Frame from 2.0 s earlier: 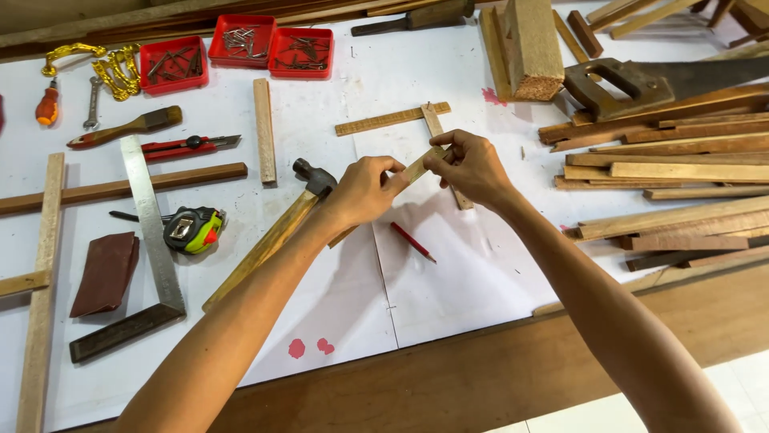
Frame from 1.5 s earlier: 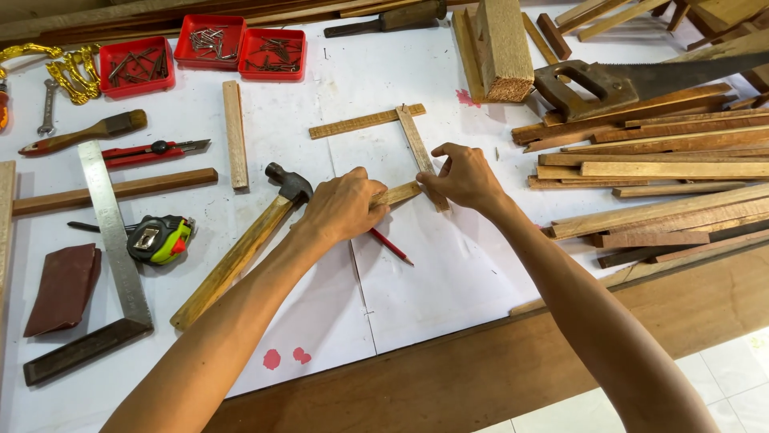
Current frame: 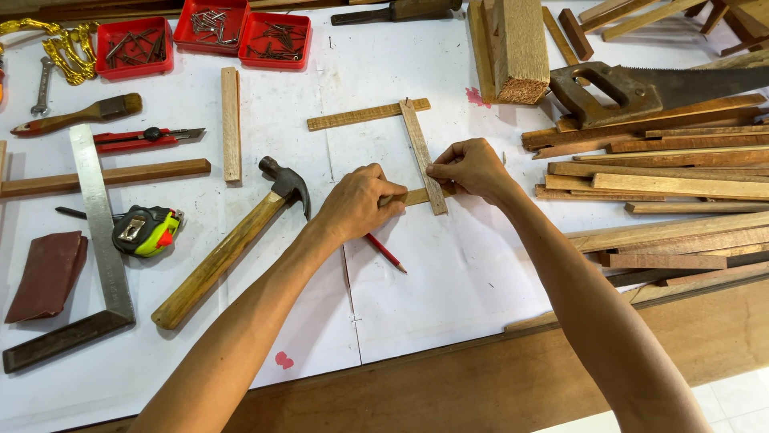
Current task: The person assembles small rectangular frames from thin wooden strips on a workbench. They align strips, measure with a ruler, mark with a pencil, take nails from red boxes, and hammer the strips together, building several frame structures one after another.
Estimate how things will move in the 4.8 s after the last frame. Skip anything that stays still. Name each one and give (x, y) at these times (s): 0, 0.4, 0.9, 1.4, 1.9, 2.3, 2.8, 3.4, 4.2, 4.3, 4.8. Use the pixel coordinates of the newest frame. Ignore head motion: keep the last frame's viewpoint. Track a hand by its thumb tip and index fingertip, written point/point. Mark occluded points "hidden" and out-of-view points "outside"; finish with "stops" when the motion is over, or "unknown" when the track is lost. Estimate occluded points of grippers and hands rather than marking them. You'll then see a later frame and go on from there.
yellowish thin wooden strip: (399, 200) (400, 201) (388, 204) (386, 210) (467, 226) stops
pale thicker wooden strip: (231, 124) (231, 124) (231, 124) (231, 124) (231, 124) (231, 124) (212, 113) (209, 94) (366, 139) (352, 163) (351, 195)
left hand: (404, 211)/(404, 198) (399, 212)/(401, 197) (384, 215)/(380, 209) (398, 210)/(390, 203) (482, 217)/(458, 209) (295, 171)/(280, 154) (225, 112)/(205, 115) (218, 115)/(200, 91) (359, 155)/(347, 141) (352, 176)/(339, 166) (348, 205)/(341, 193)
right hand: (427, 168)/(437, 174) (432, 166)/(438, 174) (429, 167)/(433, 169) (448, 168)/(448, 169) (510, 193)/(503, 178) (349, 164)/(338, 138) (254, 111)/(228, 74) (260, 114)/(220, 74) (433, 170)/(407, 129) (433, 174)/(417, 148) (411, 180)/(427, 153)

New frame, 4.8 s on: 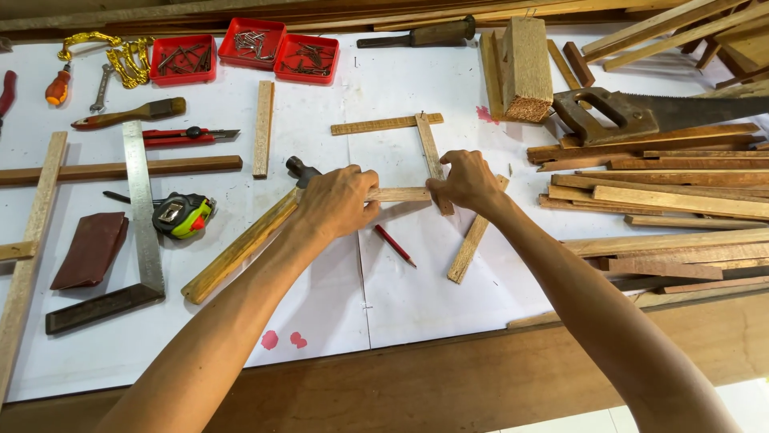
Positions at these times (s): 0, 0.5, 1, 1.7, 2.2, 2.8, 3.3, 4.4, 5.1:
pale thicker wooden strip: (379, 195) (402, 198) (403, 195) (400, 193) (397, 194) (402, 194) (403, 194) (404, 199) (387, 193)
L-shaped frame of two nailed wooden strips: (430, 149) (435, 140) (434, 137) (434, 135) (432, 137) (433, 138) (431, 138) (430, 141) (430, 129)
left hand: (375, 204)/(368, 193) (410, 202)/(403, 198) (412, 203)/(404, 197) (410, 200)/(406, 191) (422, 202)/(415, 192) (442, 204)/(437, 182) (445, 203)/(433, 196) (441, 203)/(427, 205) (318, 188)/(318, 175)
right hand: (431, 186)/(445, 164) (436, 168)/(449, 149) (439, 160)/(444, 154) (439, 159)/(445, 153) (437, 160)/(443, 154) (460, 187)/(456, 177) (458, 200)/(456, 185) (454, 199)/(445, 171) (379, 169)/(370, 150)

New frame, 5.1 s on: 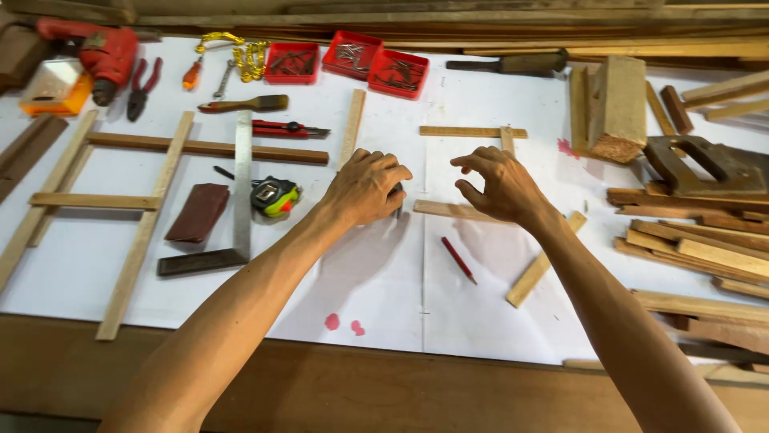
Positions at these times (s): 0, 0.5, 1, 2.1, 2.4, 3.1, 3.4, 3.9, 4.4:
small metal nail: hidden hidden hidden hidden hidden (387, 103) (374, 133) (405, 171) (512, 191)
left hand: (401, 193)/(403, 181) (350, 169)/(347, 154) (359, 133)/(360, 123) (391, 78)/(390, 75) (392, 70)/(391, 69) (384, 106)/(381, 106) (371, 139)/(370, 138) (402, 176)/(399, 172) (507, 204)/(503, 190)
right hand: (461, 184)/(455, 165) (418, 154)/(419, 142) (408, 111)/(412, 95) (407, 78)/(408, 71) (409, 76)/(409, 67) (394, 112)/(396, 109) (380, 140)/(383, 137) (414, 171)/(415, 169) (518, 193)/(519, 191)

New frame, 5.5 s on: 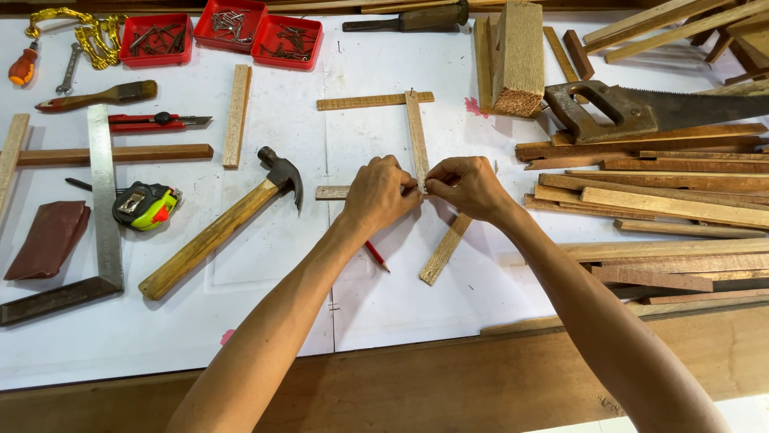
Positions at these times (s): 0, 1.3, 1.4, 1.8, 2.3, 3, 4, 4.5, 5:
claw hammer with wooden handle: (226, 225) (226, 225) (226, 225) (226, 225) (226, 225) (211, 213) (259, 199) (337, 181) (338, 186)
left hand: (419, 198)/(410, 191) (420, 200)/(411, 191) (422, 199)/(411, 190) (414, 195)/(405, 189) (361, 191)/(354, 164) (225, 219)/(214, 189) (283, 210)/(284, 188) (345, 193)/(330, 192) (348, 197)/(343, 187)
right hand: (430, 183)/(429, 180) (431, 180)/(431, 181) (430, 183)/(429, 181) (424, 183)/(423, 181) (413, 172)/(405, 145) (267, 222)/(235, 164) (338, 207)/(332, 167) (427, 163)/(423, 145) (407, 173)/(397, 158)

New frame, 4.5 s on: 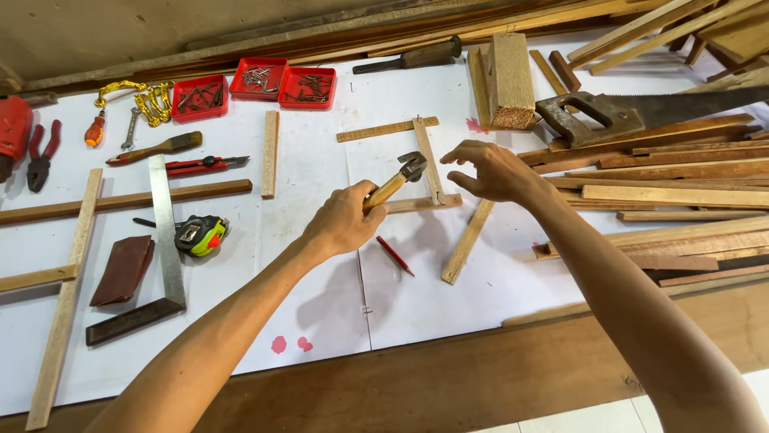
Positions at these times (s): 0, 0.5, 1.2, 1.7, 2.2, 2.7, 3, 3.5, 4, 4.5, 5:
claw hammer with wooden handle: (375, 200) (373, 207) (386, 201) (392, 179) (392, 202) (362, 204) (377, 198) (389, 194) (362, 184) (291, 222) (277, 240)
left hand: (384, 209)/(370, 210) (385, 213)/(379, 206) (396, 208)/(404, 171) (398, 187)/(403, 142) (400, 210)/(412, 173) (378, 206)/(379, 181) (387, 205)/(394, 170) (400, 203)/(401, 174) (382, 187)/(377, 172) (309, 218)/(299, 209) (364, 211)/(358, 189)
right hand: (450, 177)/(444, 162) (432, 189)/(420, 177) (433, 191)/(425, 185) (432, 192)/(424, 179) (434, 195)/(430, 185) (433, 192)/(426, 182) (434, 194)/(428, 183) (433, 191)/(428, 179) (431, 192)/(426, 185) (424, 187)/(428, 185) (432, 196)/(424, 186)

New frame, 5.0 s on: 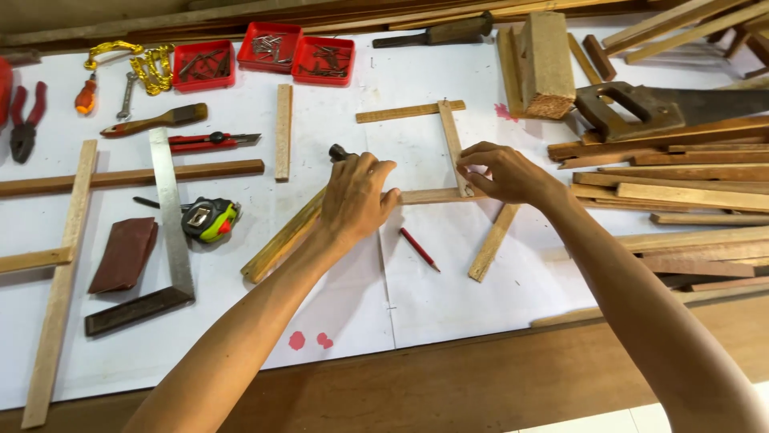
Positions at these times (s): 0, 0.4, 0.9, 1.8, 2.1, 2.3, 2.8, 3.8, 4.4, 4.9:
pale thicker wooden strip: (428, 196) (425, 189) (427, 192) (432, 191) (438, 191) (439, 191) (438, 182) (440, 179) (437, 167) (437, 167)
red pencil: (418, 248) (418, 248) (418, 248) (418, 248) (418, 248) (418, 248) (418, 248) (418, 248) (430, 242) (414, 220)
left hand: (396, 191)/(391, 166) (450, 194)/(444, 183) (454, 193)/(448, 187) (462, 193)/(455, 189) (456, 198)/(454, 186) (453, 198)/(450, 188) (449, 188)/(447, 178) (445, 190)/(447, 181) (411, 229)/(415, 215) (392, 220)/(387, 217)
right hand: (467, 178)/(458, 167) (479, 191)/(467, 172) (487, 188)/(475, 169) (483, 192)/(479, 177) (487, 193)/(484, 180) (490, 195)/(488, 178) (484, 188)/(478, 162) (484, 181)/(479, 161) (455, 219)/(456, 207) (420, 231)/(421, 225)

